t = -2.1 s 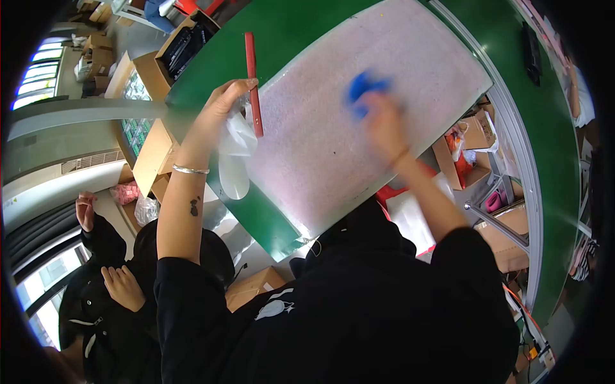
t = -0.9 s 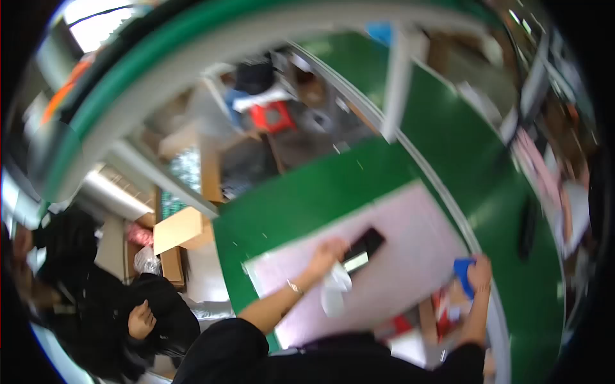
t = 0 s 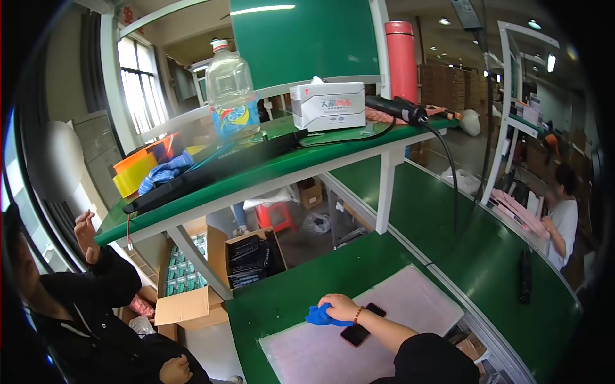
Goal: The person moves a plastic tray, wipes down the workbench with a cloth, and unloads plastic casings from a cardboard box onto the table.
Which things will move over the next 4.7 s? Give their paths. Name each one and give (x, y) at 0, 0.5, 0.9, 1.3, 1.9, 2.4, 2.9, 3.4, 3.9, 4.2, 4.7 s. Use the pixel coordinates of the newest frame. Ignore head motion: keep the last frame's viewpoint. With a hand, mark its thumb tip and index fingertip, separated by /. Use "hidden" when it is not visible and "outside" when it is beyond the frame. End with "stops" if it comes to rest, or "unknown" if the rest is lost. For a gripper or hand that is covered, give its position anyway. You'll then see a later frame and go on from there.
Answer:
blue cloth: (325, 316) (386, 317) (362, 351) outside (309, 380) (322, 357) (336, 353) stops
crumpled white paper and plastic wrap: (314, 363) (291, 375) (265, 374) (257, 383) outside (210, 350) (222, 357) (220, 383) outside outside outside
blue and black utility knife: (213, 156) (213, 156) (213, 156) (213, 156) (213, 156) (213, 156) (213, 156) (89, 122) (58, 273) (72, 283) hidden
left hand: (227, 376)/(229, 374) (294, 377)/(296, 369) (258, 355)/(264, 357) (251, 366)/(259, 375) outside (233, 351)/(229, 352) (225, 345)/(229, 358) (226, 370)/(229, 380) outside outside outside
right hand: (328, 309)/(320, 306) (394, 310)/(389, 305) (350, 337)/(353, 332) outside (272, 382)/(273, 372) (302, 344)/(309, 341) (193, 142)/(181, 138) (74, 152)/(76, 139) (46, 284)/(45, 271) (57, 289)/(52, 274) (105, 340)/(105, 329)

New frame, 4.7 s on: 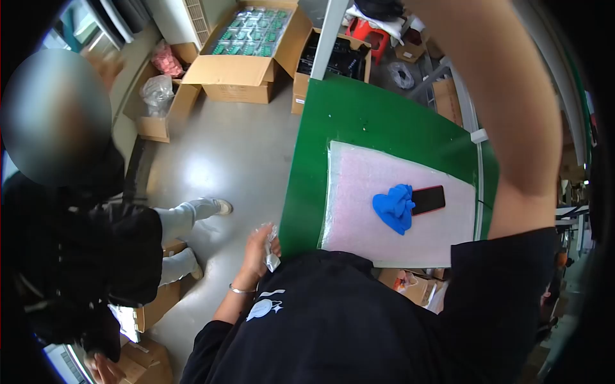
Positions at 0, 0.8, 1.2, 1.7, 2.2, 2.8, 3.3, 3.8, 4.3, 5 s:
blue cloth: (394, 208) (394, 208) (394, 208) (394, 208) (394, 208) (394, 208) (394, 208) (394, 208) (387, 212) (237, 150)
crumpled white paper and plastic wrap: (272, 250) (317, 178) (342, 177) (345, 189) (345, 189) (345, 189) (345, 189) (345, 189) (345, 189) (294, 177)
left hand: (268, 222)/(273, 239) (320, 163)/(325, 171) (352, 177)/(353, 178) (344, 125)/(360, 130) (342, 139)/(352, 140) (350, 135)/(347, 137) (351, 136)/(348, 135) (356, 127)/(358, 129) (345, 211)/(349, 180) (289, 193)/(289, 184)
right hand: (151, 9)/outside (368, 117)/(367, 117) (371, 117)/(370, 116) (362, 132)/(359, 129) (366, 120)/(365, 118) (370, 128)/(370, 126) (373, 126)/(374, 125) (370, 134)/(370, 129) (393, 212)/(391, 195) (261, 147)/(253, 134)

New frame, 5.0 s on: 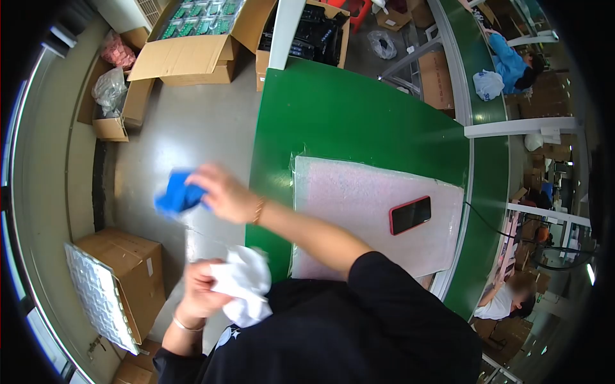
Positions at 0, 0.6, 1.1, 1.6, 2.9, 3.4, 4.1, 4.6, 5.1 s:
blue cloth: (180, 193) (197, 240) (230, 322) (231, 317) (452, 145) (184, 278) (386, 231) (280, 292) (210, 290)
crumpled white paper and plastic wrap: (242, 284) (153, 276) (119, 291) (124, 276) (136, 263) (54, 227) (90, 211) (106, 216) (117, 251)
left hand: (241, 290)/(239, 274) (134, 276)/(145, 266) (103, 289)/(110, 276) (108, 272)/(116, 260) (121, 259)/(121, 238) (51, 233)/(53, 209) (73, 211)/(85, 192) (91, 206)/(109, 188) (103, 227)/(121, 218)
right hand: (204, 194)/(191, 181) (222, 188)/(213, 183) (234, 274)/(221, 276) (241, 307)/(231, 312) (451, 156)/(452, 151) (225, 248)/(216, 251) (380, 257)/(378, 247) (306, 302)/(303, 297) (231, 288)/(222, 280)

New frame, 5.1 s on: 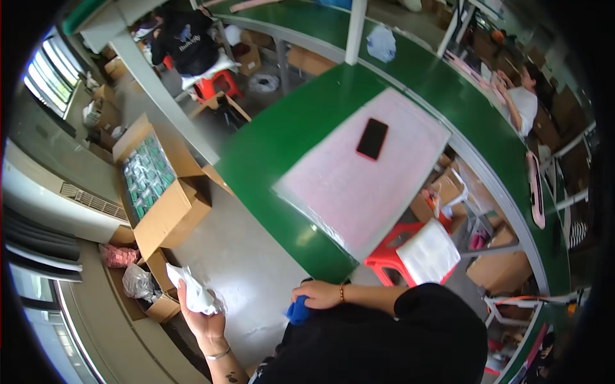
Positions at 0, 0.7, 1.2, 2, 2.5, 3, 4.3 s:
crumpled white paper and plastic wrap: (194, 291) (131, 221) (323, 284) (474, 260) (467, 145) hidden (380, 145)
pale blue plastic bag: (381, 43) (381, 43) (381, 43) (381, 43) (381, 43) (403, 76) (356, 187)
left hand: (179, 284)/(188, 273) (120, 205)/(129, 193) (319, 265)/(332, 268) (394, 220)/(398, 221) (385, 156)/(390, 157) (405, 119)/(410, 118) (318, 366)/(317, 359)

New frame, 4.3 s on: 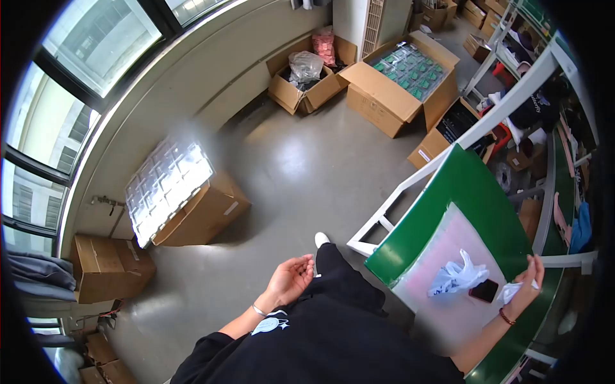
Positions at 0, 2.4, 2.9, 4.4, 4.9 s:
crumpled white paper and plastic wrap: (511, 290) (478, 113) (491, 148) (486, 218) (486, 156)
cardboard box of black casings: (470, 136) (470, 136) (464, 135) (441, 224) (436, 239)
left hand: (302, 259)/(312, 258) (505, 11)/(506, 15) (465, 106)/(457, 104) (499, 187)/(498, 186) (506, 124)/(505, 128)
right hand: (527, 264)/(529, 256) (491, 121)/(491, 123) (497, 148)/(497, 154) (488, 219)/(486, 220) (491, 162)/(490, 163)

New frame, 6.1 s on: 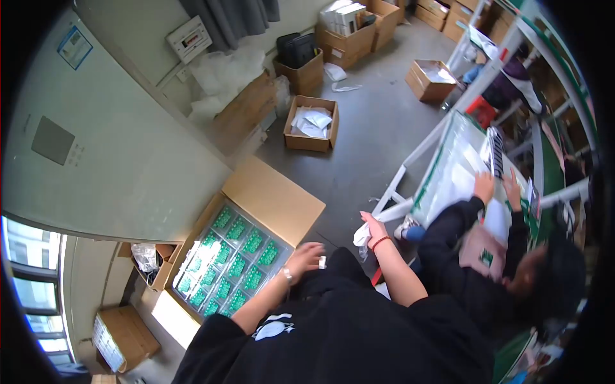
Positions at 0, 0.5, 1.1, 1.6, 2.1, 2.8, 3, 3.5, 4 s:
crumpled white paper and plastic wrap: (362, 237) (328, 123) hidden hidden hidden hidden hidden hidden hidden
left hand: (318, 248)/(320, 246) (300, 281)/(303, 282) (347, 260)/(344, 265) (351, 320)/(350, 316) (351, 345)/(350, 343) outside outside outside outside
right hand: (365, 210)/(364, 219) (331, 108)/(329, 117) (321, 180)/(323, 179) (272, 237)/(275, 235) (259, 330)/(261, 331) outside/(278, 383) outside outside outside

